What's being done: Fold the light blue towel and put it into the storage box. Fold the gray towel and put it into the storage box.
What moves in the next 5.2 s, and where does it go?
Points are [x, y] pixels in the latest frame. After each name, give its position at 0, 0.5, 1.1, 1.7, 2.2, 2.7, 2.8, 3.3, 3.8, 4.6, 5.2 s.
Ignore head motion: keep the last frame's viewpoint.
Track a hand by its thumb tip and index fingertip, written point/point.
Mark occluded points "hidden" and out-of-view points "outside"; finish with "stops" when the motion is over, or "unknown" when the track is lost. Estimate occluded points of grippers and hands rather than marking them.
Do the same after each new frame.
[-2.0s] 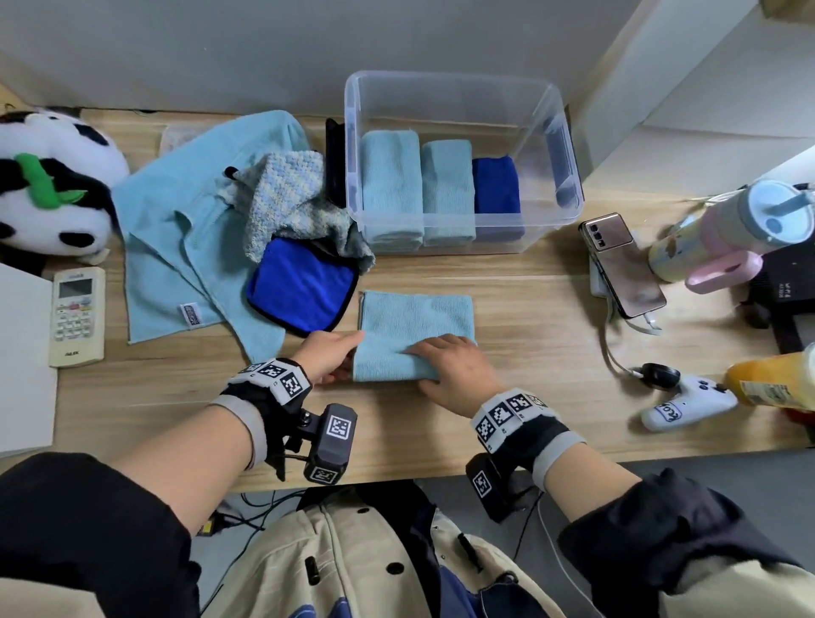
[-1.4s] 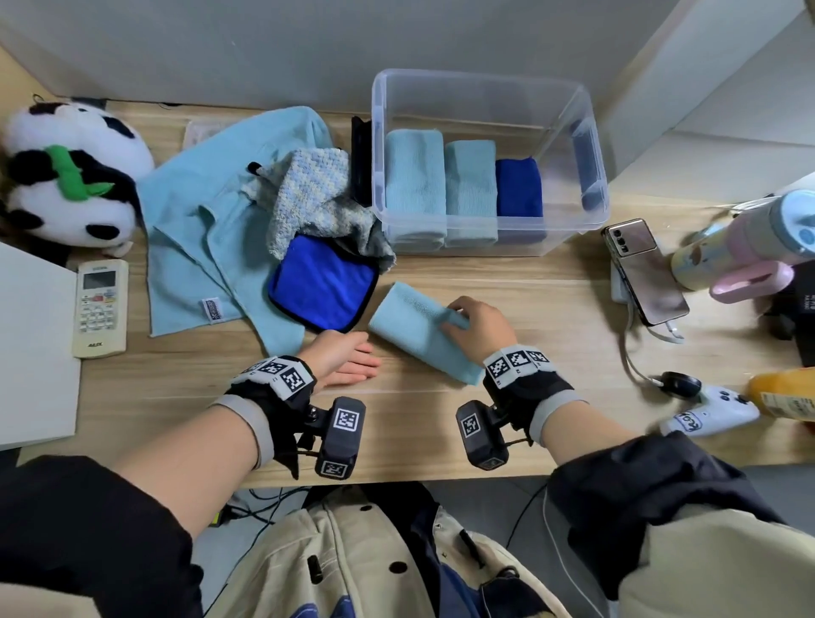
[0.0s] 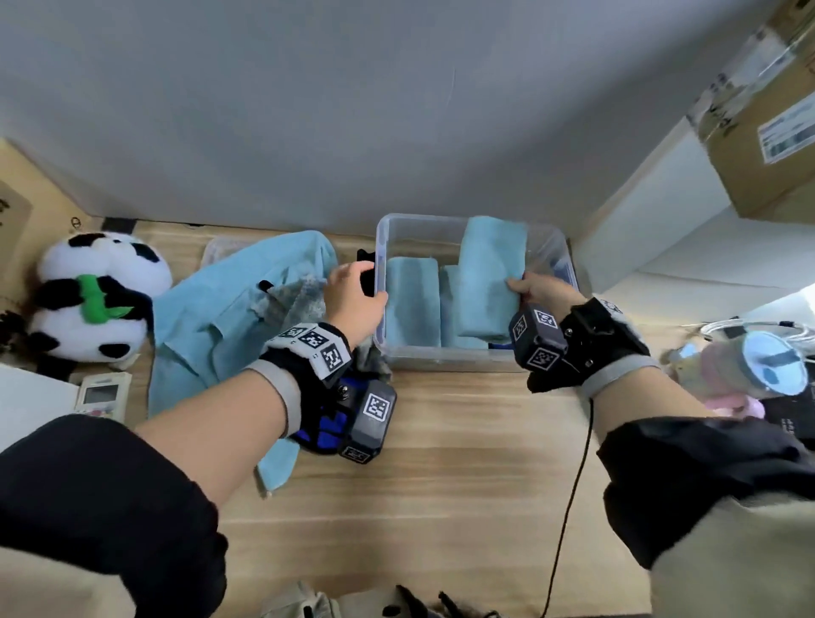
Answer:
light blue towel: [490, 278] [466, 301] stops
gray knitted towel: [297, 303] [297, 303] [325, 311] [324, 333] [350, 366] [457, 392] [478, 404] [507, 426] [506, 407] [440, 456] [435, 472]
left hand: [382, 292]/[373, 264] [387, 289]/[376, 251] [315, 322]/[294, 305] [288, 320]/[281, 348] [353, 333]/[363, 341] [445, 422]/[393, 427] [451, 466]/[415, 447] [427, 428]/[424, 440] [390, 408]/[391, 410] [363, 458]/[360, 476] [357, 470]/[350, 454]
right hand: [508, 282]/[497, 278] [480, 307]/[477, 307] [466, 298]/[454, 301] [358, 359]/[358, 347] [344, 409]/[354, 349] [546, 359]/[517, 361] [589, 354]/[557, 354] [615, 368]/[605, 374] [659, 371]/[642, 387] [538, 499]/[527, 502] [524, 519]/[523, 505]

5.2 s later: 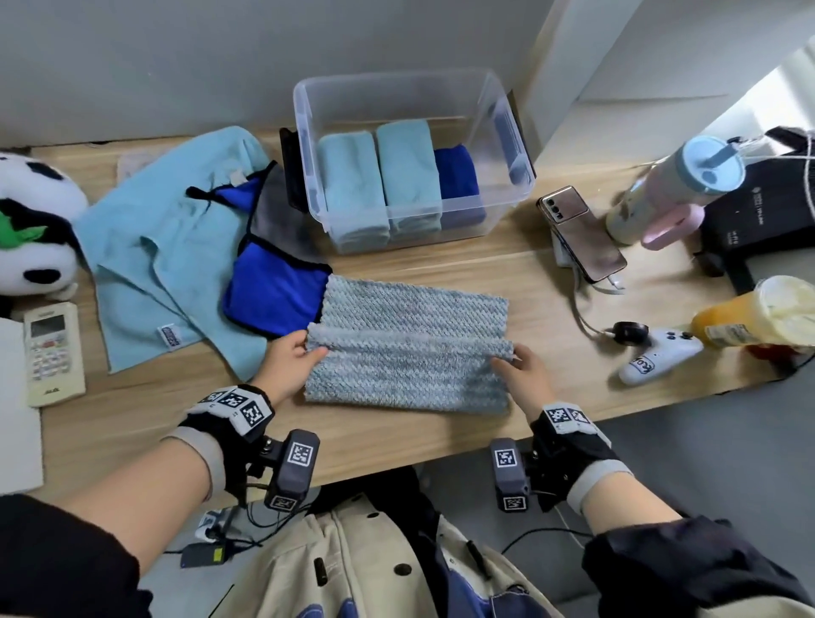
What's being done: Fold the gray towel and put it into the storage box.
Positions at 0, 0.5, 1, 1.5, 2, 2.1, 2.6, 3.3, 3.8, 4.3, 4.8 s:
gray knitted towel: [409, 347] [413, 334] [410, 332] [411, 330] [412, 331] [411, 333] [403, 265] [399, 336] [399, 358] [399, 357] [396, 348]
left hand: [327, 348]/[319, 339] [336, 296]/[330, 290] [335, 290]/[327, 292] [346, 293]/[340, 274] [438, 305]/[437, 286] [431, 301]/[427, 289] [390, 217]/[356, 211] [367, 377]/[364, 369] [366, 416]/[370, 391] [360, 394]/[350, 380] [367, 369]/[351, 353]
right hand: [492, 361]/[491, 351] [497, 316]/[503, 309] [495, 308]/[502, 306] [474, 325]/[478, 326] [424, 319]/[416, 298] [429, 322]/[430, 299] [486, 223]/[470, 218] [450, 361]/[453, 368] [435, 405]/[439, 399] [430, 394]/[447, 381] [419, 405]/[404, 386]

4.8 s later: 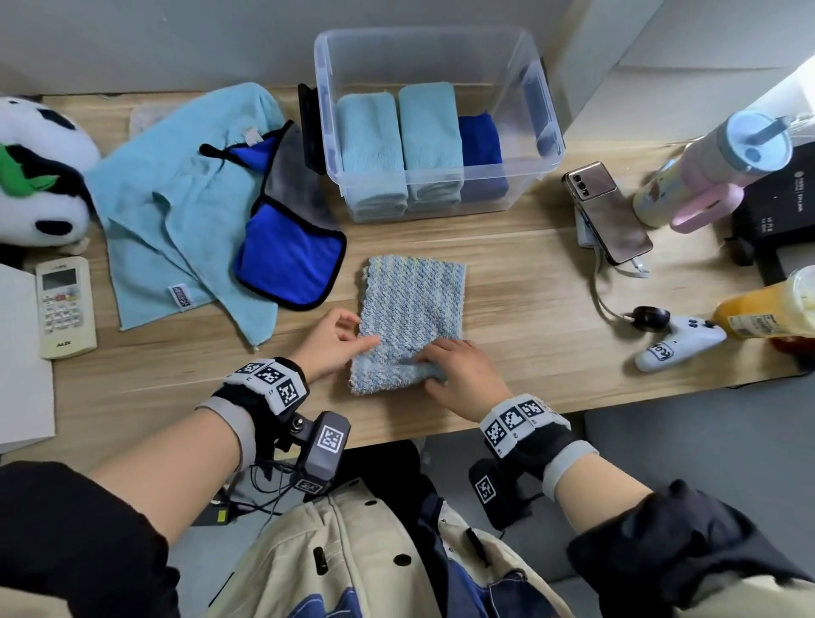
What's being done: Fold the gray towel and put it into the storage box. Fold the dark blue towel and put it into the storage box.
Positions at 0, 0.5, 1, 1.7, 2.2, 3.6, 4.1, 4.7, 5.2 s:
gray knitted towel: [409, 320] [412, 313] [408, 309] [403, 314] [389, 327] [509, 103] [485, 139] [483, 126] [483, 126]
left hand: [379, 339]/[362, 323] [377, 332]/[376, 326] [377, 319]/[368, 320] [338, 320]/[343, 321] [394, 344]/[383, 312] [331, 126]/[309, 91] [326, 123]/[304, 85] [269, 168]/[271, 152] [232, 267]/[238, 253]
right hand: [429, 379]/[415, 359] [440, 333]/[454, 310] [415, 364]/[411, 316] [419, 304]/[428, 294] [398, 331]/[400, 323] [524, 88]/[525, 86] [499, 136]/[497, 133] [405, 120]/[392, 134] [333, 251]/[337, 251]

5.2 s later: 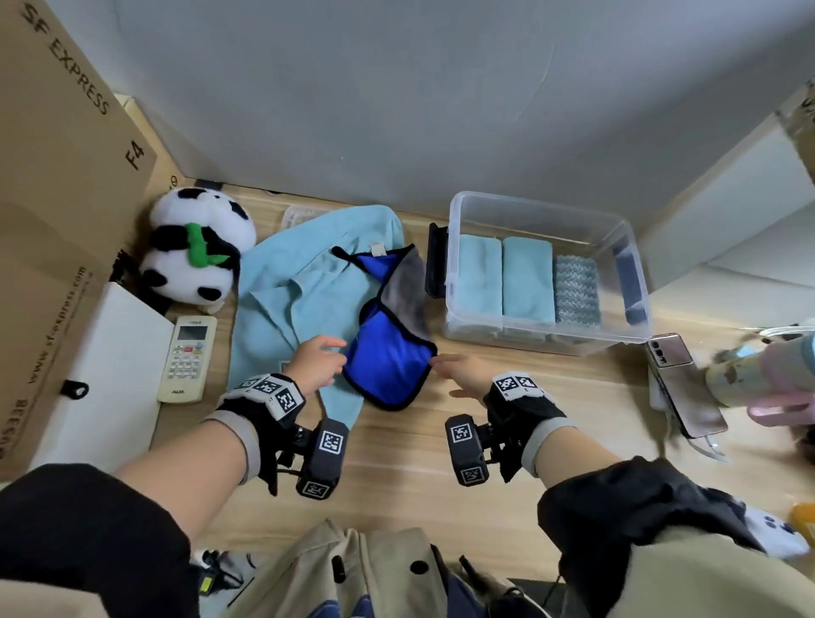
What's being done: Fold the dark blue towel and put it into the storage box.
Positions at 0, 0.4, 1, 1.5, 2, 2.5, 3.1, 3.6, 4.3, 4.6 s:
dark blue towel with black trim: [390, 331] [395, 329] [493, 362] [517, 419] [558, 344] [472, 455] [477, 440] [470, 431] stops
left hand: [339, 359]/[345, 346] [345, 346]/[350, 331] [452, 311]/[452, 316] [455, 322]/[465, 330] [455, 278]/[468, 293] [395, 442]/[399, 453] [397, 402]/[396, 414] [389, 381]/[390, 391] [386, 397]/[384, 397] [473, 403]/[473, 369]
right hand: [430, 366]/[428, 363] [423, 345]/[430, 341] [541, 310]/[539, 304] [598, 408]/[594, 405] [696, 373]/[678, 370] [543, 519]/[549, 528] [561, 439]/[556, 454] [552, 408]/[546, 418] [551, 438]/[563, 451] [524, 423]/[532, 415]

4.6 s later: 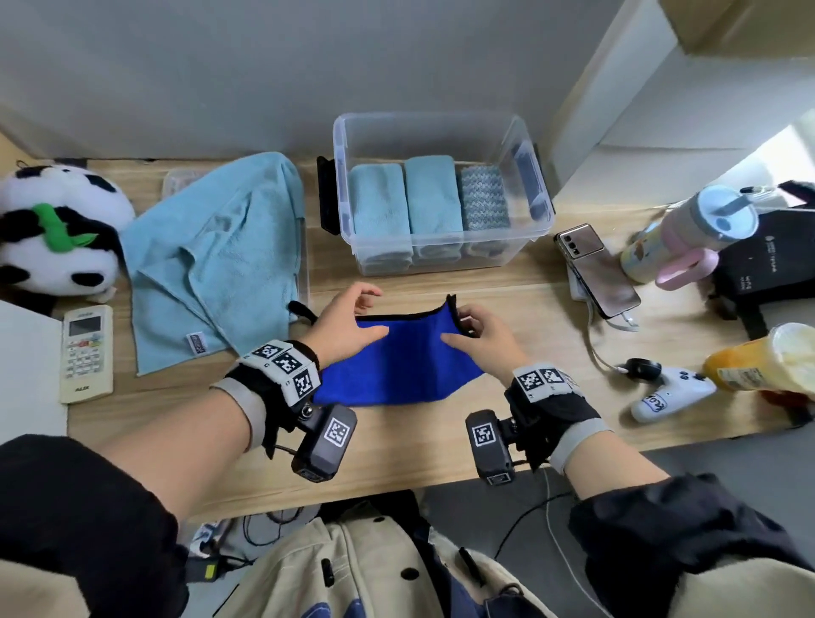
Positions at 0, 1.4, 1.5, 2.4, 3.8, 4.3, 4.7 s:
dark blue towel with black trim: [397, 358] [427, 251] [428, 290] [402, 399] [403, 394] [406, 400] [402, 381]
left hand: [387, 329]/[382, 296] [378, 235]/[379, 218] [371, 300]/[375, 286] [355, 352]/[362, 350] [373, 310]/[368, 313] [375, 320]/[364, 312] [379, 301]/[363, 306]
right hand: [442, 336]/[448, 327] [497, 226]/[512, 215] [479, 290]/[488, 279] [456, 366]/[452, 371] [430, 303]/[428, 314] [432, 315]/[439, 312] [438, 298]/[436, 292]

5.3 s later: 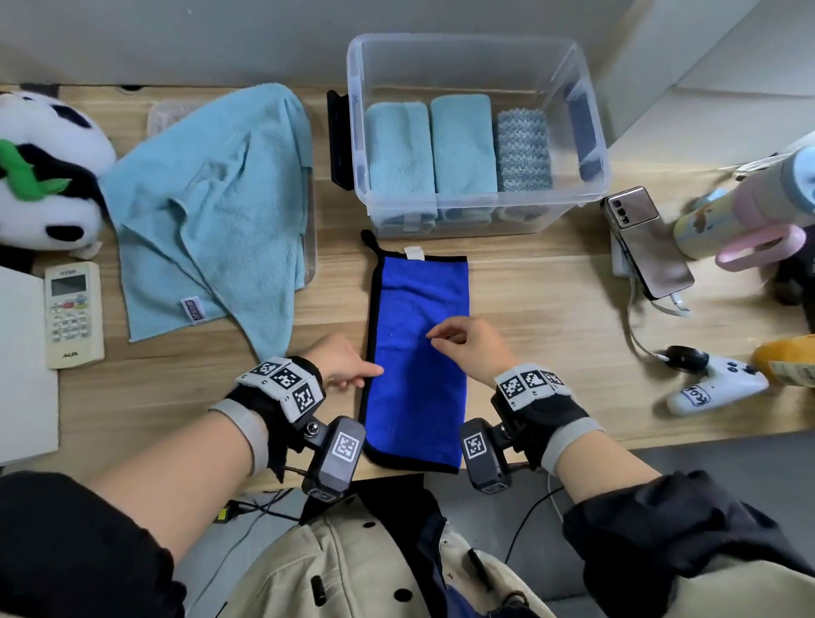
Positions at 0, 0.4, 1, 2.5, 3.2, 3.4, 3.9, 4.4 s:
dark blue towel with black trim: [416, 359] [415, 359] [418, 363] [421, 335] [418, 333] [416, 338] [415, 340] [414, 332]
left hand: [380, 371]/[363, 382] [376, 434]/[358, 444] [373, 440]/[358, 453] [391, 373]/[382, 388] [389, 362]/[370, 388] [381, 369]/[368, 387] [378, 376]/[372, 376] [399, 394]/[395, 372]
right hand: [434, 340]/[429, 338] [435, 338]/[427, 336] [448, 399]/[470, 427] [473, 374]/[468, 380] [453, 363]/[458, 386] [453, 369]/[456, 385] [437, 390]/[455, 388] [431, 390]/[430, 380]

